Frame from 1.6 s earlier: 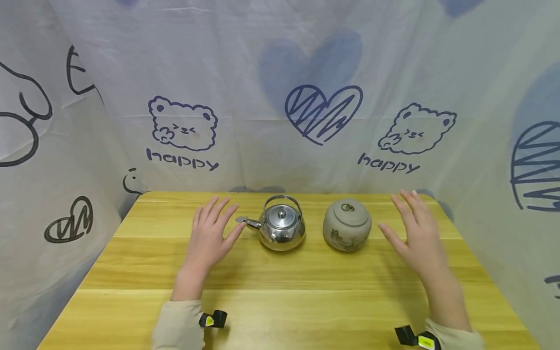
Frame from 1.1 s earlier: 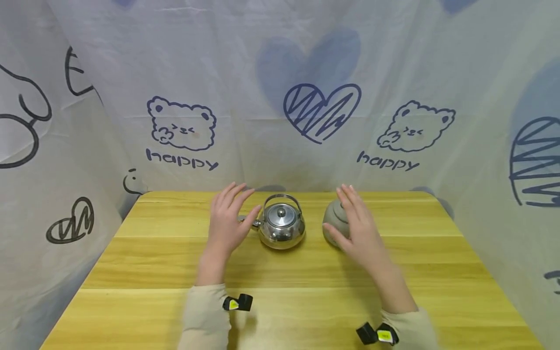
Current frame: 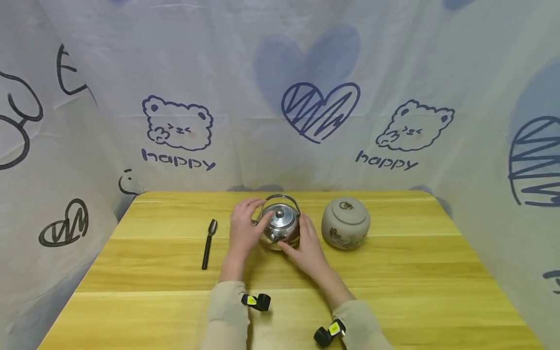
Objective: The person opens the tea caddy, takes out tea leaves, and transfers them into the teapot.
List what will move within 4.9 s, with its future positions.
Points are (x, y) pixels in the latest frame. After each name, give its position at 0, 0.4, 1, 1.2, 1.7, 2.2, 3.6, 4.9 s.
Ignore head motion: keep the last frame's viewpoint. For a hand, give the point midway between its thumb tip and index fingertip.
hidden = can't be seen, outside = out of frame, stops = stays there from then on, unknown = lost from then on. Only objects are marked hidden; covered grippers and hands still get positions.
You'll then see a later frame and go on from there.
round steel teapot lid: (280, 216) (281, 216) (281, 215) (281, 215) (278, 208) (262, 196) (233, 208) (240, 218)
left hand: (269, 205) (275, 208) (279, 210) (279, 210) (276, 203) (260, 192) (233, 203) (234, 204)

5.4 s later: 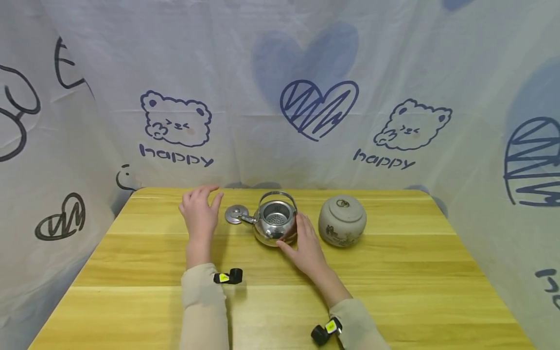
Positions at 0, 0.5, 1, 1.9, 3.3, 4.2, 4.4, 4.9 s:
left hand: (222, 189) (232, 185) (253, 192) (308, 212) (330, 215) stops
right hand: (286, 224) (286, 224) (296, 215) (354, 191) (354, 202) (343, 206) (342, 205) (347, 202)

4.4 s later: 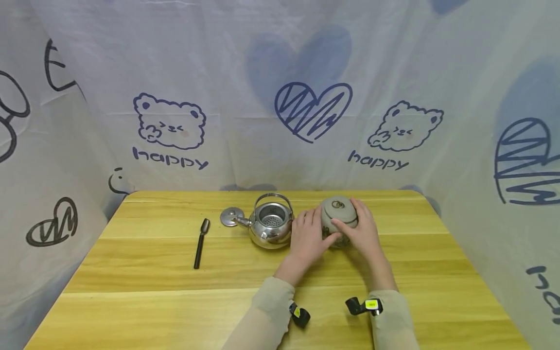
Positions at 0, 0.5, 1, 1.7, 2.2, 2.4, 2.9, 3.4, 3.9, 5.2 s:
gray ceramic tea caddy lid: (339, 208) (345, 203) (378, 201) (384, 215) (381, 225) (380, 229) (379, 232) (379, 232) stops
left hand: (325, 216) (326, 216) (326, 216) (326, 216) (326, 216) (326, 216) (326, 217) (326, 217) (325, 215) (279, 205)
right hand: (338, 207) (342, 203) (372, 202) (379, 215) (377, 222) (376, 225) (374, 229) (377, 226) (384, 213) (351, 202)

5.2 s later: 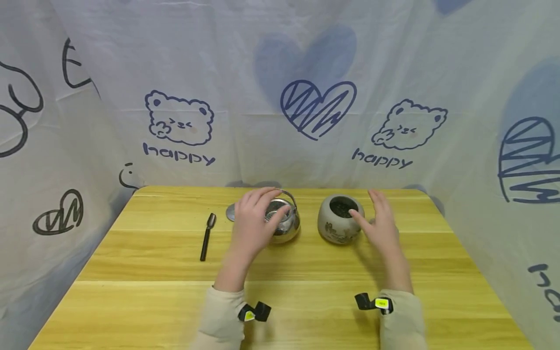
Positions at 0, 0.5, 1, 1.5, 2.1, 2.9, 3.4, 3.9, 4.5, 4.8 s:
dark long-handled tea scoop: (207, 237) (207, 237) (207, 237) (207, 237) (206, 234) (196, 208) (218, 195) (261, 194) (292, 194) (307, 199)
left hand: (283, 199) (227, 194) (204, 209) (206, 227) (207, 236) (200, 209) (217, 199) (256, 197) (288, 195) (303, 198)

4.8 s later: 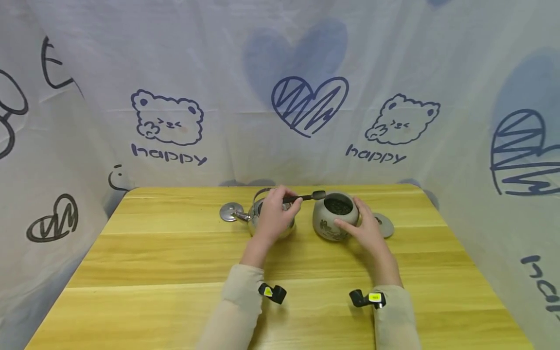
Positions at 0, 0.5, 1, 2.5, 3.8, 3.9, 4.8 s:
dark long-handled tea scoop: (300, 198) (318, 201) (330, 204) (327, 202) stops
left hand: (297, 197) (314, 199) (324, 202) stops

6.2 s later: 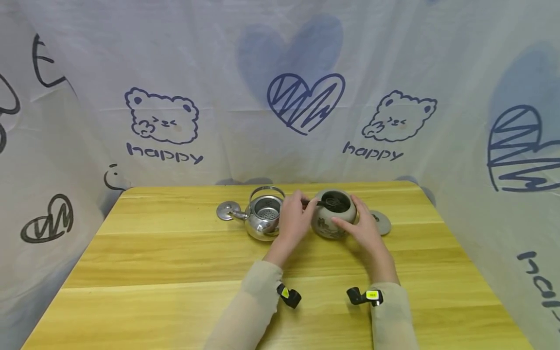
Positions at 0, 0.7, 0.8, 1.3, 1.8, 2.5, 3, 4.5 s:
dark long-handled tea scoop: (316, 202) (304, 200) (302, 200) (272, 202) (249, 210) (253, 216) (254, 216) (306, 201)
left hand: (310, 199) (298, 198) (293, 197) (263, 201) (242, 209) (257, 214) (260, 215) (303, 199)

